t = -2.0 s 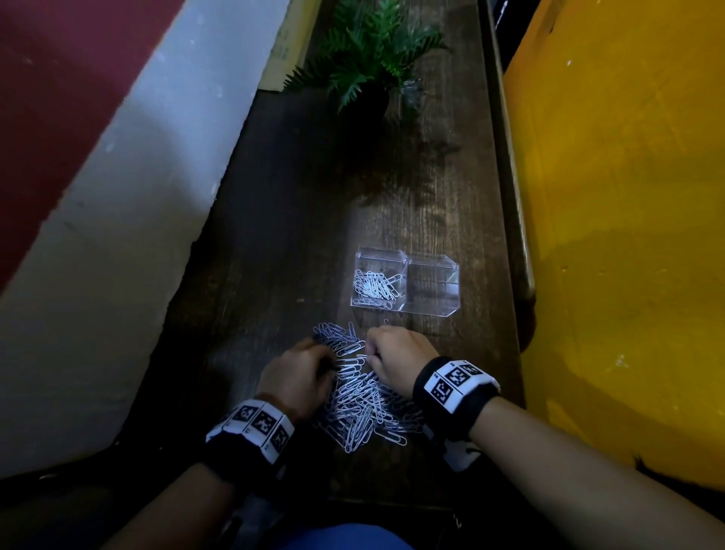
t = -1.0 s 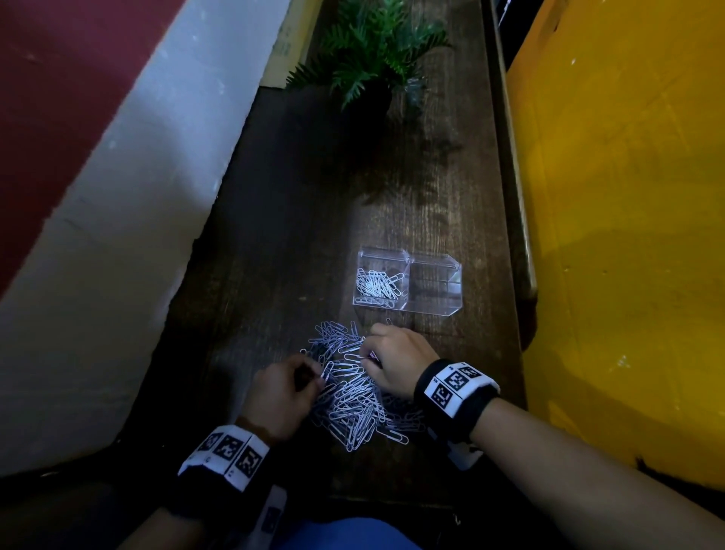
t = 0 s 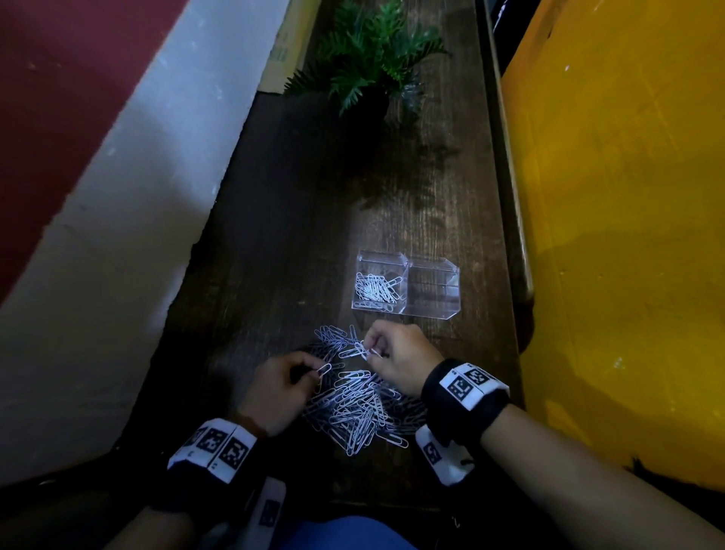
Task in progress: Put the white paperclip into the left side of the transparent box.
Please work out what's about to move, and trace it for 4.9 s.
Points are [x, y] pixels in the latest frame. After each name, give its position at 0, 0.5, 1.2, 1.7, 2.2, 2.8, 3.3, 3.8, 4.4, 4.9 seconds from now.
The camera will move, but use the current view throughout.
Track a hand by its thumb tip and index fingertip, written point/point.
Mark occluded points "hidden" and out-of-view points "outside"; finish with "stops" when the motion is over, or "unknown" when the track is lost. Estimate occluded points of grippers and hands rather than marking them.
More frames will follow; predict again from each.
white paperclip: [324, 370] [356, 317] hidden hidden hidden hidden hidden hidden hidden hidden
white paperclip: [373, 352] [380, 289] hidden hidden hidden hidden hidden hidden hidden hidden
small bunch of white paperclips: hidden hidden hidden hidden hidden hidden hidden hidden [295, 359] [266, 356]
left hand: [317, 373]/[326, 370] [349, 317]/[351, 322] [375, 270]/[377, 276] [369, 300]/[372, 287] [336, 425]/[326, 404] [374, 412]/[360, 402] [302, 379]/[301, 371] [306, 355]/[299, 356] [290, 348]/[288, 353] [261, 343]/[265, 341]
right hand: [371, 356]/[366, 352] [378, 291]/[372, 283] [409, 302]/[407, 299] [397, 345]/[395, 344] [416, 425]/[428, 427] [389, 417]/[395, 412] [446, 359]/[446, 348] [449, 366]/[450, 368] [444, 371]/[438, 368] [421, 401]/[409, 394]

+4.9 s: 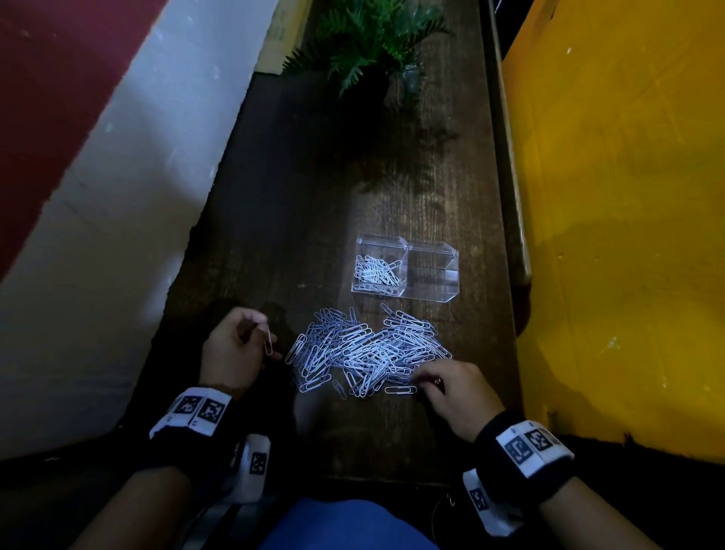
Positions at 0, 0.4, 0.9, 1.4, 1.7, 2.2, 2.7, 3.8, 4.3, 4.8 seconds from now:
small bunch of white paperclips: [267, 339] [264, 338] [286, 338] [291, 345] [289, 345] [303, 330] [372, 257] hidden hidden hidden
white paperclip: [400, 390] [396, 390] [393, 406] [396, 399] [402, 378] [390, 261] hidden hidden hidden hidden
left hand: [262, 326]/[266, 324] [267, 342]/[274, 334] [290, 351]/[292, 341] [279, 347]/[286, 349] [281, 349]/[286, 348] [293, 339]/[299, 339] [367, 257]/[372, 243] [352, 342]/[354, 335] [358, 352]/[350, 346] [346, 354]/[349, 345]
right hand: [421, 383]/[409, 376] [406, 420]/[402, 412] [397, 430]/[405, 425] [401, 408]/[404, 409] [406, 389]/[397, 372] [393, 268]/[390, 258] [410, 275]/[392, 260] [394, 362]/[392, 356] [377, 342]/[374, 327] [385, 338]/[379, 334]

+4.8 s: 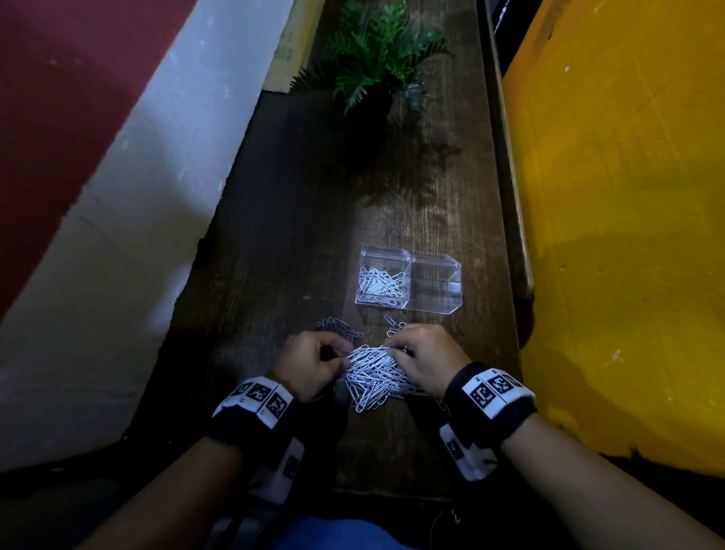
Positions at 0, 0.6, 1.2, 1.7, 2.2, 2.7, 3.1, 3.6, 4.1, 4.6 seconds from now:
small bunch of white paperclips: hidden hidden [339, 352] [350, 308] [369, 278] hidden hidden hidden hidden hidden
small bunch of white paperclips: hidden [360, 331] [365, 337] [392, 327] [400, 251] [394, 289] hidden hidden hidden hidden
left hand: [349, 364]/[352, 355] [343, 361]/[343, 353] [338, 355]/[337, 357] [349, 319]/[353, 307] [372, 285]/[383, 263] [326, 362]/[335, 352] [361, 383]/[361, 374] [335, 378]/[342, 360] [344, 370]/[349, 366] [365, 363]/[362, 355]
right hand: [388, 348]/[382, 344] [364, 351]/[363, 346] [367, 352]/[374, 356] [394, 327]/[393, 323] [399, 273]/[396, 271] [382, 290]/[378, 289] [361, 362]/[357, 350] [376, 347]/[376, 347] [362, 342]/[357, 343] [365, 345]/[364, 343]

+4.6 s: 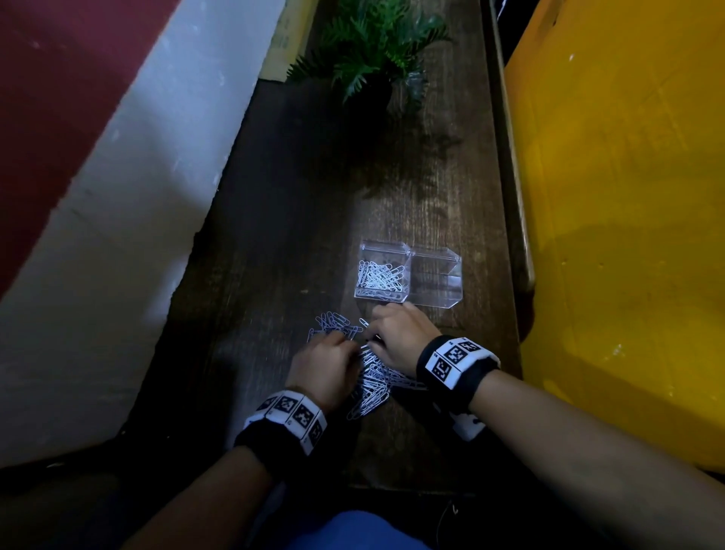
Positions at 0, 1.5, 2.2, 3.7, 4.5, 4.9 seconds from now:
left hand: [364, 358]/[361, 350] [370, 274]/[383, 258] [317, 375]/[307, 363] [279, 373]/[290, 364] [291, 372]/[291, 371] [292, 378]/[293, 367]
right hand: [364, 339]/[363, 338] [376, 347]/[360, 338] [381, 269]/[383, 262] [376, 372]/[380, 374] [394, 364]/[390, 362] [369, 348]/[348, 348]

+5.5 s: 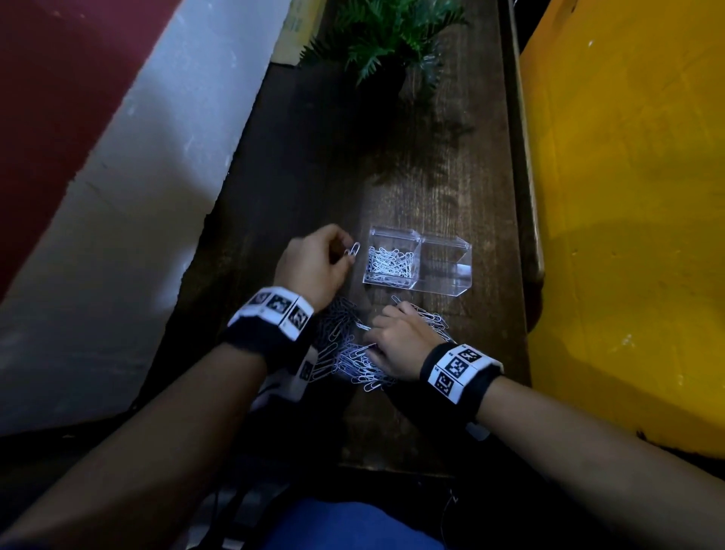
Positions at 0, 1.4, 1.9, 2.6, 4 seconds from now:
white paperclip: [365, 328] [403, 264] hidden hidden hidden
left hand: [353, 258]/[349, 249] [308, 367]/[312, 354] [320, 402]/[323, 389] [325, 398]/[331, 385] [327, 357]/[330, 353]
right hand: [369, 356]/[377, 354] [394, 259]/[391, 260] [379, 378]/[378, 376] [342, 408]/[336, 409] [381, 425]/[372, 411]

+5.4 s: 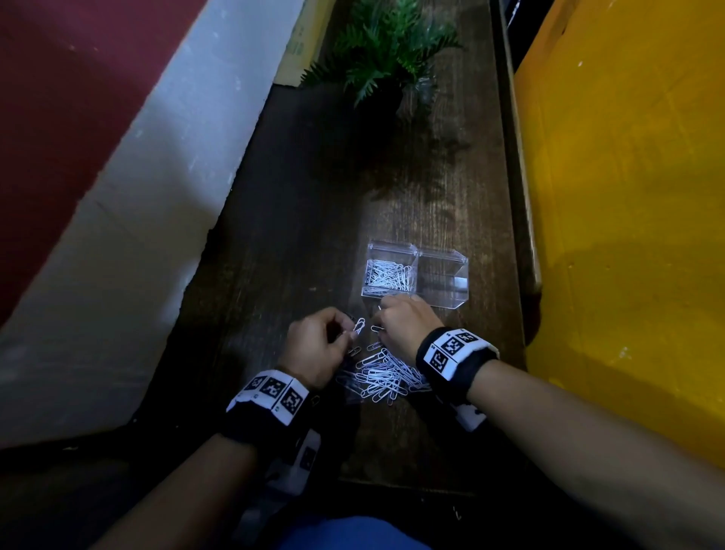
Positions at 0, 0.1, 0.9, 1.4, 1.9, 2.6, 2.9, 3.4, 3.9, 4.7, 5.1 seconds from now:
small bunch of white paperclips: [358, 327] [348, 322] [385, 266] hidden hidden hidden hidden hidden hidden hidden hidden
white paperclip: hidden hidden hidden hidden hidden hidden hidden hidden [360, 352] [372, 297] [392, 256]
white paperclip: hidden hidden hidden hidden hidden hidden hidden hidden [406, 350] [414, 307] [422, 262]
left hand: [355, 333]/[352, 335] [352, 329]/[348, 324] [388, 270]/[389, 258] [331, 345]/[340, 336] [361, 373]/[364, 365] [334, 362]/[341, 350] [329, 361]/[344, 357] [368, 372]/[369, 364] [363, 370]/[360, 364] [370, 300]/[369, 301] [385, 263]/[387, 261]
right hand: [377, 326]/[376, 321] [380, 323]/[382, 323] [403, 289]/[400, 271] [383, 273]/[385, 265] [388, 400]/[394, 389] [405, 373]/[392, 367] [390, 377]/[391, 378] [394, 363]/[397, 365] [407, 354]/[408, 357] [420, 313]/[416, 300] [429, 268]/[424, 257]

